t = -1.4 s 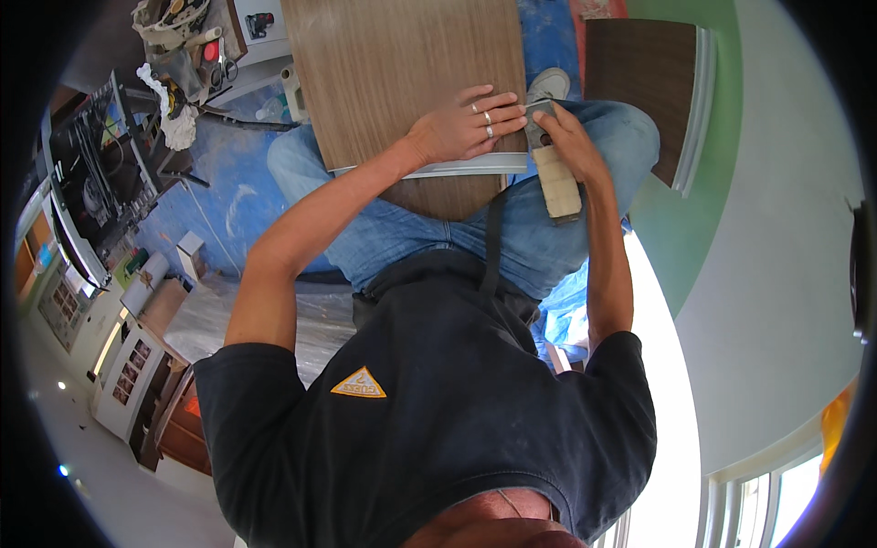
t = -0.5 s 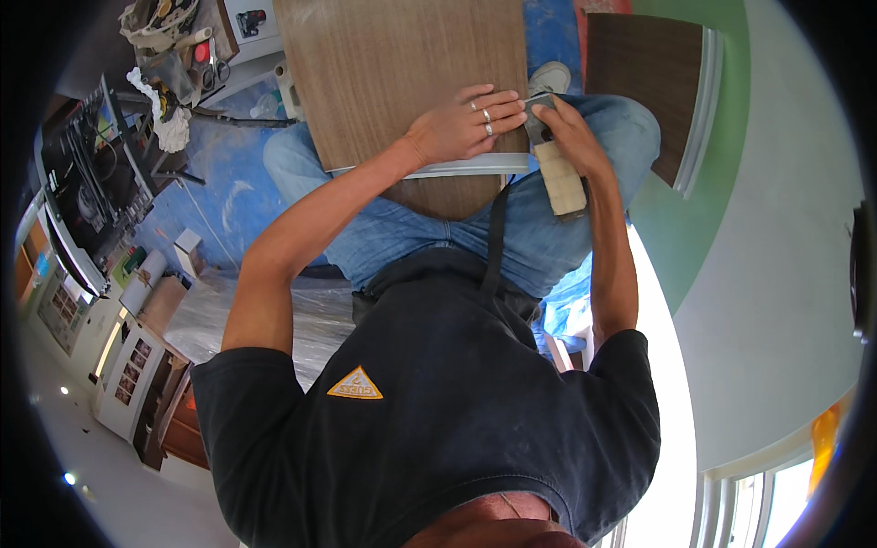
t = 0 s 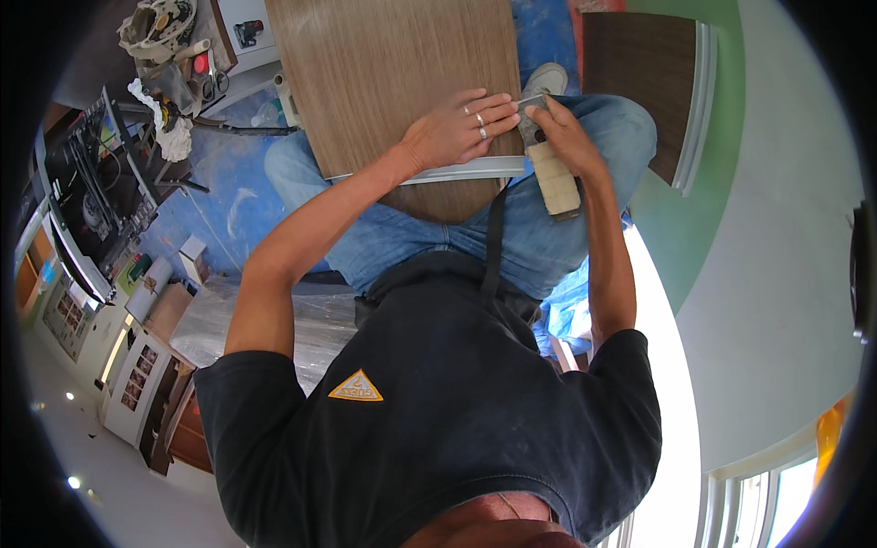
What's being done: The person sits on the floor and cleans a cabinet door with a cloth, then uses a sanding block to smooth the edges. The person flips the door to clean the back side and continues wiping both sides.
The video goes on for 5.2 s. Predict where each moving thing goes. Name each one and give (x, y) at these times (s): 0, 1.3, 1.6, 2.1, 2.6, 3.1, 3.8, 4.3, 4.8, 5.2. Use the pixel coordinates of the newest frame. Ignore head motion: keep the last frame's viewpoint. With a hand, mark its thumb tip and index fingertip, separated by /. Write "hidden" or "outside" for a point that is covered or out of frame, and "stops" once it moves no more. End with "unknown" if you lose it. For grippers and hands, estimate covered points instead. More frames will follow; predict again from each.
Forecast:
metal scraper blade with tape-wrapped handle: (551, 162) (565, 140) (570, 148) (554, 153) stops
left hand: (481, 141)/(519, 115) (496, 122)/(518, 101) (520, 88)/(524, 74) (497, 95)/(526, 85) (486, 106)/(519, 99) stops
right hand: (529, 106)/(523, 107) (560, 85)/(550, 83) (561, 93)/(551, 91) (537, 101)/(528, 103) (530, 99)/(522, 99) (533, 101)/(525, 102) (530, 94)/(522, 94) stops

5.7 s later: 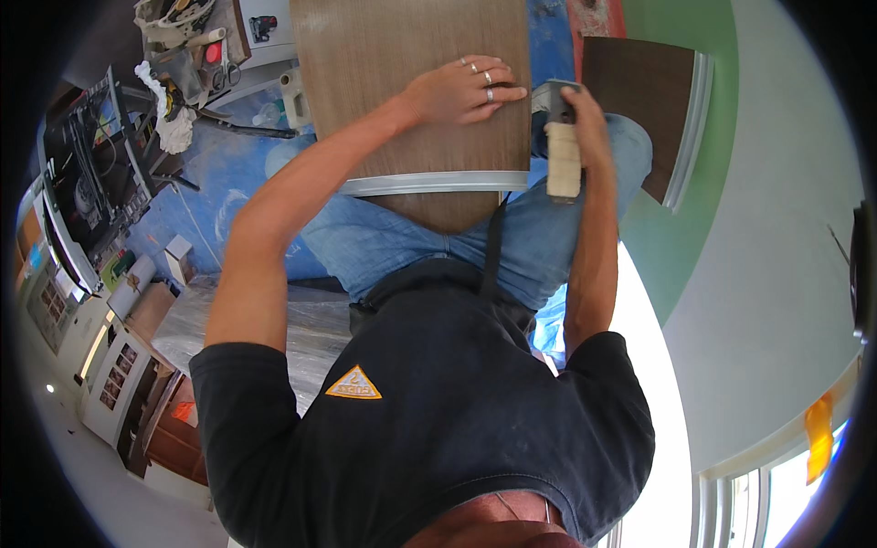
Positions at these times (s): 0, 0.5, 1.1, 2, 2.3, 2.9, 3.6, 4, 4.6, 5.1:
metal scraper blade with tape-wrapped handle: (563, 142) (577, 148) (552, 173) (553, 175) (551, 176) (552, 172) (551, 166) (572, 154) stops
left hand: (494, 108)/(524, 94) (529, 109)/(532, 97) (497, 130)/(530, 128) (494, 135)/(533, 133) (492, 133)/(533, 133) (496, 130)/(530, 129) (495, 126)/(530, 122) (523, 113)/(543, 91) (533, 77)/(528, 62) (535, 79)/(530, 59)
right hand: (566, 90)/(554, 89) (585, 96)/(572, 94) (537, 123)/(529, 122) (536, 124)/(525, 120) (537, 123)/(526, 119) (539, 118)/(528, 117) (535, 114)/(524, 118) (576, 100)/(564, 99) (555, 100)/(544, 97) (565, 97)/(555, 95)

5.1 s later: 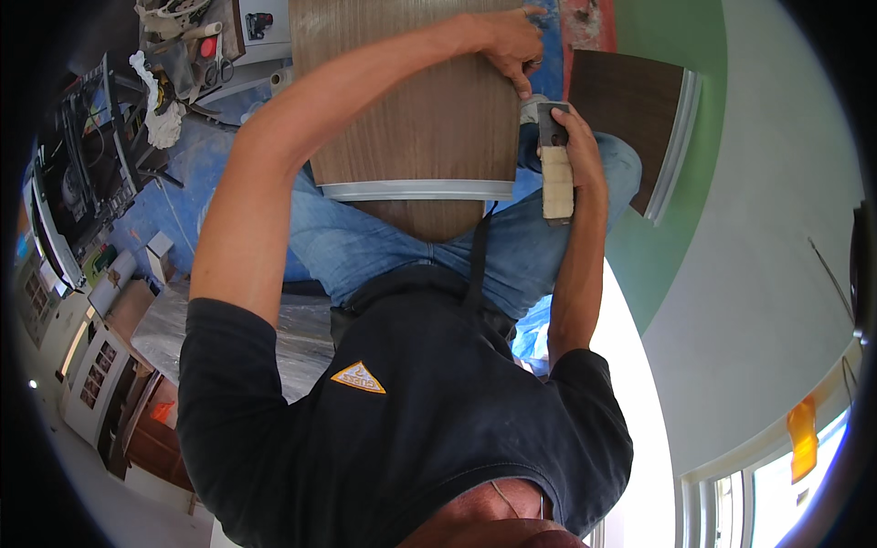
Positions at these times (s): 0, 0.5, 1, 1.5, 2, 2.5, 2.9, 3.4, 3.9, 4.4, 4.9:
metal scraper blade with tape-wrapped handle: (555, 164) (549, 160) (554, 125) (557, 122) (582, 122) (586, 157) (534, 219) (543, 216) (533, 212) stops
left hand: (526, 92)/(522, 71) (529, 43)/(530, 32) outside outside (514, 79)/(527, 61) (525, 167)/(515, 147) (510, 160)/(516, 144) (534, 131)/(537, 125) (480, 176)/(515, 175) (481, 180)/(512, 177) (487, 180)/(515, 176)
right hand: (554, 111)/(545, 108) (543, 104)/(535, 103) (549, 71)/(538, 63) (556, 67)/(545, 64) (593, 69)/(582, 66) (593, 110)/(581, 105) (526, 172)/(519, 173) (545, 166)/(534, 159) (523, 165)/(513, 165) stops

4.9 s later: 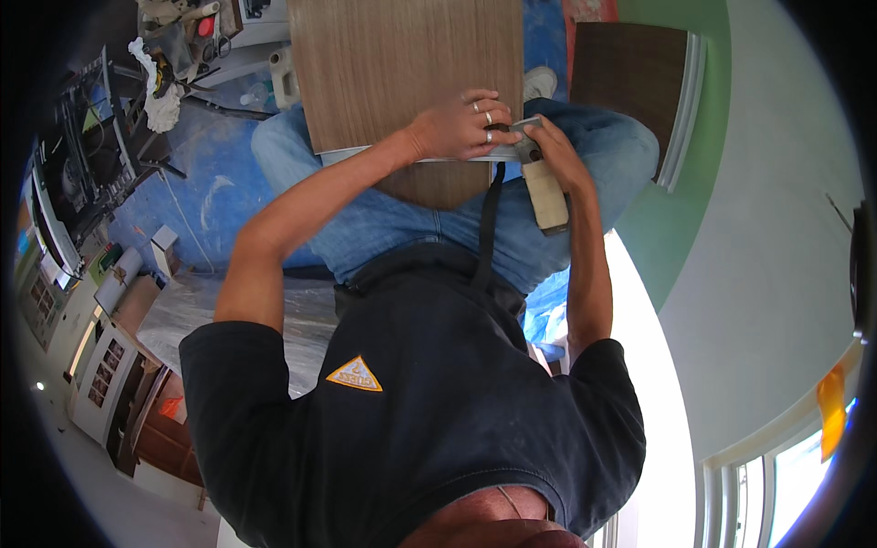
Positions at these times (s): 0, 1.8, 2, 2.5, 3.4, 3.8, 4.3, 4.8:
metal scraper blade with tape-wrapped handle: (541, 178) (540, 172) (539, 173) (565, 148) (248, 55) (161, 91) (153, 102) (153, 102)
dark gray piece of sandpaper: hidden hidden hidden hidden (178, 58) (178, 58) (178, 58) (218, 31)
left hand: (492, 145)/(522, 139) (489, 150)/(523, 137) (491, 144)/(524, 136) (501, 138)/(524, 112) (235, 54)/(244, 47) (153, 95)/(155, 93) (165, 74)/(159, 70) (212, 39)/(208, 26)
right hand: (528, 125)/(520, 127) (529, 121)/(519, 120) (529, 119)/(521, 117) (578, 103)/(565, 98) (461, 34)/(462, 26) (419, 47)/(426, 43) (416, 51)/(424, 48) (379, 68)/(404, 37)

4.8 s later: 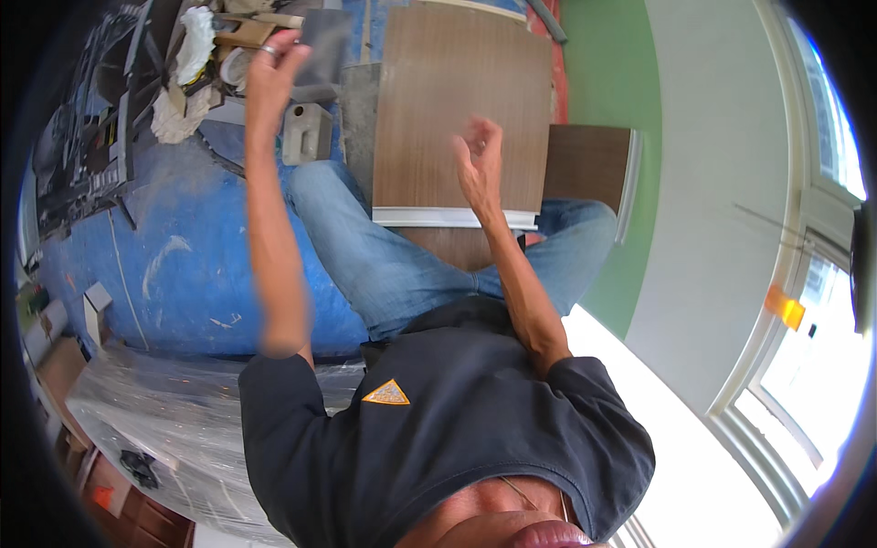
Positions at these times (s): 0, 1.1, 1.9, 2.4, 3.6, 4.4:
dark gray piece of sandpaper: (323, 47) (544, 138) (533, 183) (541, 136) (534, 163) (537, 124)
left hand: (305, 51)/(301, 37) (454, 86)/(449, 62) (455, 88)/(450, 62) unknown
right hand: (460, 140)/(478, 121) (527, 144)/(556, 135) (523, 164)/(552, 155) (523, 151)/(556, 139) (521, 155)/(554, 142) (523, 126)/(551, 114)

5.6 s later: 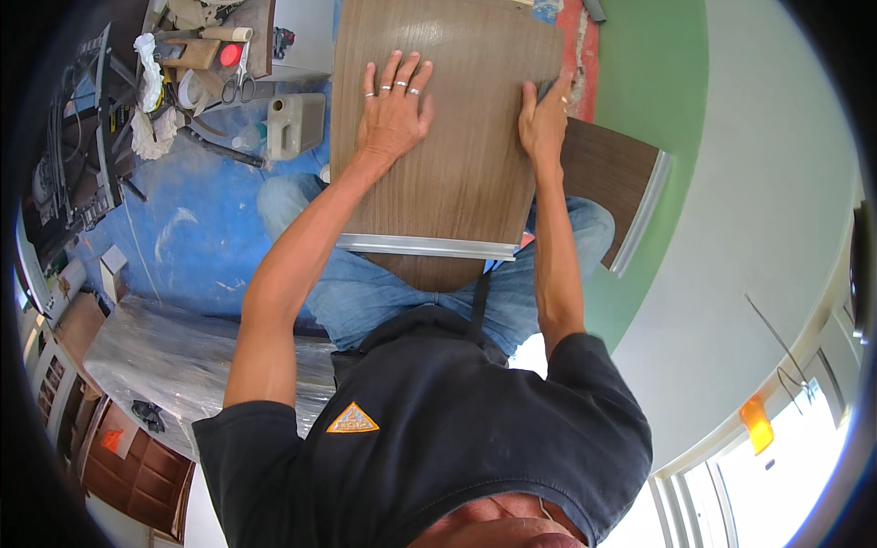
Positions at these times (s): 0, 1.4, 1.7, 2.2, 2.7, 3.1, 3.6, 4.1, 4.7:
dark gray piece of sandpaper: (543, 92) (550, 63) (534, 149) (518, 181) (537, 191) (580, 188) (589, 192) stops
right hand: (528, 73)/(570, 65) (534, 67)/(574, 56) (517, 137)/(559, 126) (505, 169)/(546, 156) (547, 184)/(570, 173) (605, 184)/(603, 165) (620, 192)/(613, 170) stops

